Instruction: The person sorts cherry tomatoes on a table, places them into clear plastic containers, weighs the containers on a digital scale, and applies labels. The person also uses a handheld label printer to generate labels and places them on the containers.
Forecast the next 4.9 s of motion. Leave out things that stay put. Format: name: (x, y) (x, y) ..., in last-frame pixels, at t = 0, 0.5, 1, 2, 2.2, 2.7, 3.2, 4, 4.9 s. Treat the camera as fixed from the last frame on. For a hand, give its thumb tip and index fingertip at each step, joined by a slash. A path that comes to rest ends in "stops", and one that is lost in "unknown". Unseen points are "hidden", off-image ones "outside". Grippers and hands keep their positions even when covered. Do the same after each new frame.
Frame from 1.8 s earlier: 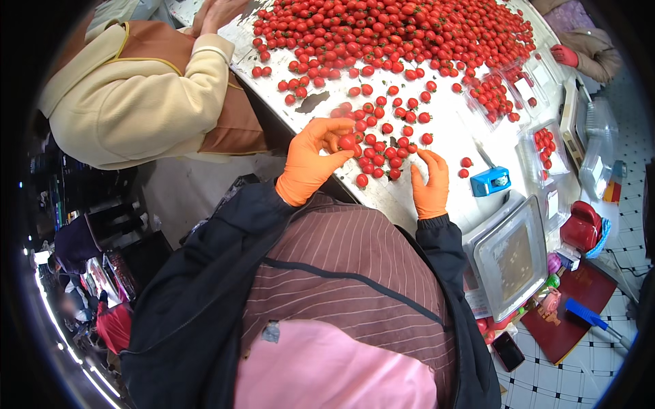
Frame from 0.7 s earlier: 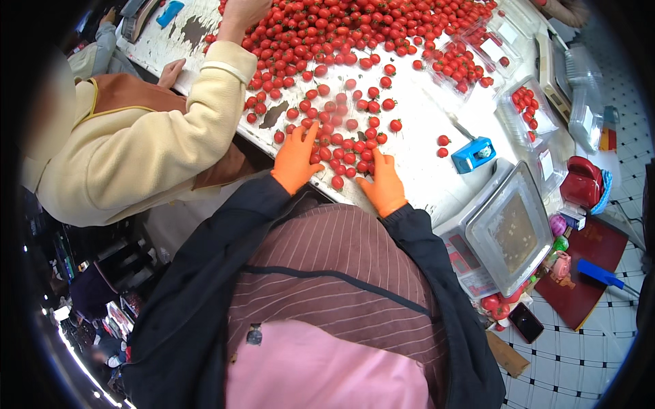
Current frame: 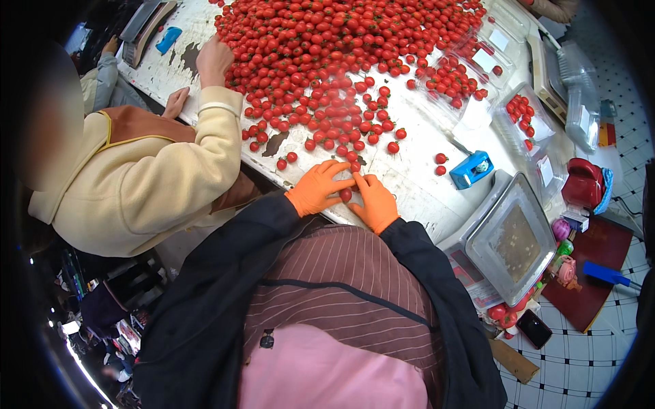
handful of cherry tomatoes: hidden hidden hidden (348, 153) (350, 151) (395, 124) (460, 76) (469, 83) (443, 100)
left hand: (340, 199)/(355, 181) (323, 130)/(318, 103) (338, 191)/(352, 166) (342, 175)/(343, 131) (344, 170)/(348, 130) (379, 121)/(385, 94) (465, 78)/(460, 52) (476, 94)/(473, 65) (433, 86)/(440, 98)
right hand: (354, 205)/(357, 173) (387, 145)/(401, 121) (349, 187)/(351, 152) (355, 168)/(360, 136) (354, 169)/(357, 137) (405, 141)/(409, 110) (464, 89)/(473, 75) (471, 99)/(474, 90) (457, 109)/(457, 94)

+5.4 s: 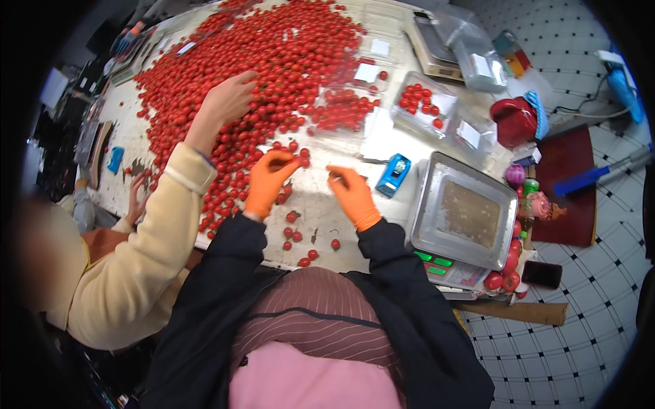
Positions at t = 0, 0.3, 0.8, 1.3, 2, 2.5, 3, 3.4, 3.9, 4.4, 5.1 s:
handful of cherry tomatoes: hidden hidden hidden hidden hidden hidden hidden hidden (287, 192) (279, 189) (345, 108)
left hand: (296, 164)/(293, 160) (288, 205)/(281, 177) (274, 202)/(267, 180) (292, 234)/(297, 214) (278, 217)/(281, 203) (308, 187)/(298, 158) (285, 160)/(281, 143) (302, 200)/(306, 176) (285, 211)/(271, 172) (278, 207)/(274, 173) (340, 116)/(344, 94)
right hand: (329, 182)/(330, 168) (329, 242)/(335, 214) (319, 226)/(323, 199) (309, 237)/(307, 217) (346, 196)/(339, 181) (327, 175)/(332, 154) (292, 178)/(289, 156) (334, 197)/(346, 173) (303, 201)/(294, 169) (285, 196)/(278, 172) (359, 109)/(356, 96)

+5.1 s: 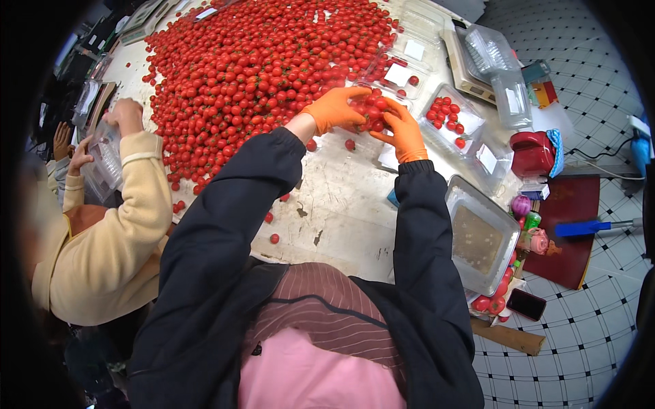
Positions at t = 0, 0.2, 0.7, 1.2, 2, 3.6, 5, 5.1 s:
clear plastic clamshell container: (377, 100) (377, 100) (377, 100) (368, 116) (363, 122) stops
left hand: (365, 120)/(372, 96) (349, 119)/(354, 96) (324, 117)/(321, 109) (335, 146)/(330, 135) (321, 214)/(322, 205) (303, 162)/(306, 139) (280, 189)/(287, 171) (280, 188)/(289, 171)
right hand: (385, 115)/(383, 99) (406, 121)/(407, 109) (393, 138)/(407, 128) (393, 162)/(399, 148) (330, 188)/(332, 173) (302, 214)/(306, 202) (280, 191)/(286, 165) (281, 191)/(287, 166)

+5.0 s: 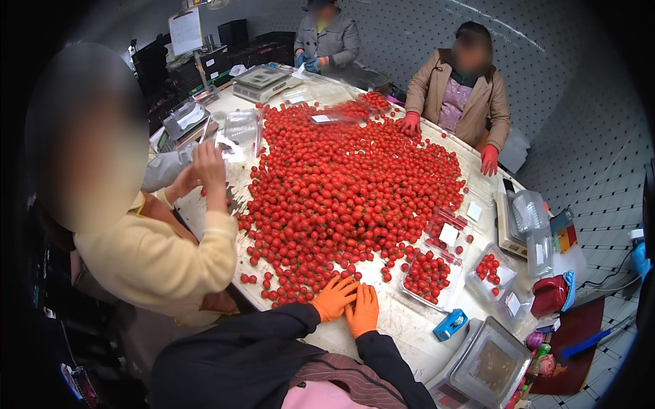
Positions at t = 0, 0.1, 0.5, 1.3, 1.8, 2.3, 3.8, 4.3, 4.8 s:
left hand: (347, 303)/(359, 291) (348, 303)/(360, 292) (345, 301)/(357, 292) (346, 297)/(354, 284) (344, 300)/(353, 285) (348, 266)/(354, 255) (341, 289)/(344, 270) (345, 282)/(351, 266) (337, 323)/(343, 304)
right hand: (347, 305)/(361, 287) (348, 305)/(361, 288) (346, 304)/(359, 285) (345, 303)/(357, 286) (343, 305)/(355, 288) (340, 296)/(357, 278) (343, 295)/(352, 275) (347, 287)/(353, 268) (339, 328)/(346, 306)

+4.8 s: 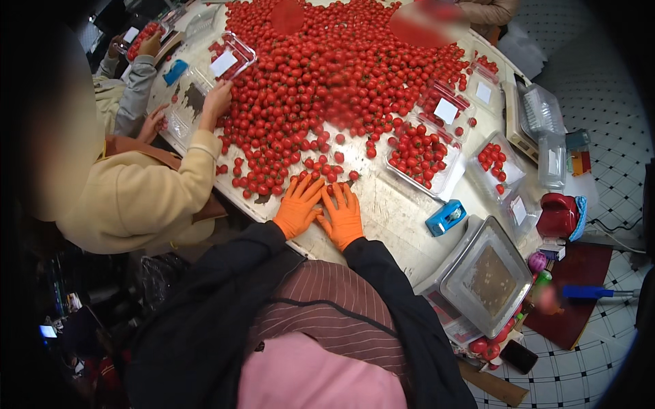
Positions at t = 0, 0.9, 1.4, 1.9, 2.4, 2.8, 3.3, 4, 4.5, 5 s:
handful of cherry tomatoes: hidden (325, 206) (318, 217) (342, 196) hidden hidden hidden hidden hidden hidden
handful of cherry tomatoes: hidden hidden hidden hidden hidden hidden hidden (322, 213) (321, 206) (399, 166)
left hand: (317, 210)/(323, 188) (308, 220)/(315, 192) (311, 239)/(314, 197) (341, 214)/(351, 178) (363, 153)/(364, 134) (340, 214)/(344, 180) (331, 182)/(324, 156) (300, 238)/(292, 192) (319, 218)/(325, 186) (392, 182)/(401, 148)
right hand: (319, 216)/(326, 189) (339, 220)/(349, 194) (325, 241)/(335, 205) (347, 213)/(356, 178) (406, 202)/(418, 186) (343, 191)/(355, 167) (346, 203)/(357, 181) (347, 245)/(368, 213) (326, 218)/(329, 190) (401, 183)/(415, 159)

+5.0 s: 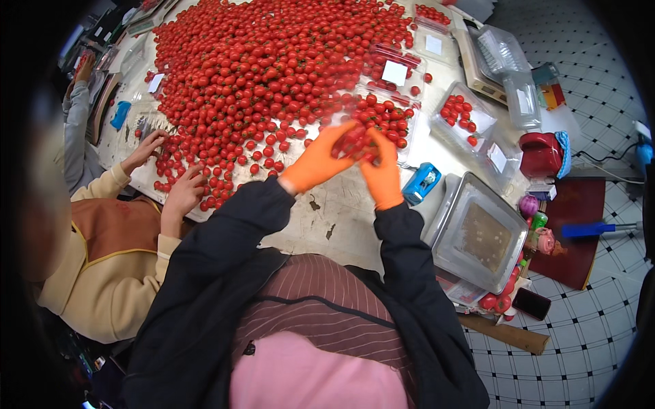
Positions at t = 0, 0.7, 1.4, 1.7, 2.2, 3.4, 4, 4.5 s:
handful of cherry tomatoes: hidden hidden hidden hidden hidden (288, 211) (291, 212) (300, 199)
left hand: (352, 162)/(353, 124) (289, 140)/(283, 112) (284, 213)/(282, 182) (266, 230)/(247, 188) (288, 202)/(279, 156) (298, 172)/(297, 149) (293, 230)/(281, 190) (305, 217)/(304, 183)
right hand: (363, 160)/(371, 131) (327, 187)/(330, 165) (294, 203)/(290, 175) (333, 222)/(345, 185) (297, 194)/(293, 159) (409, 158)/(416, 143) (302, 225)/(296, 194) (312, 185)/(302, 182)

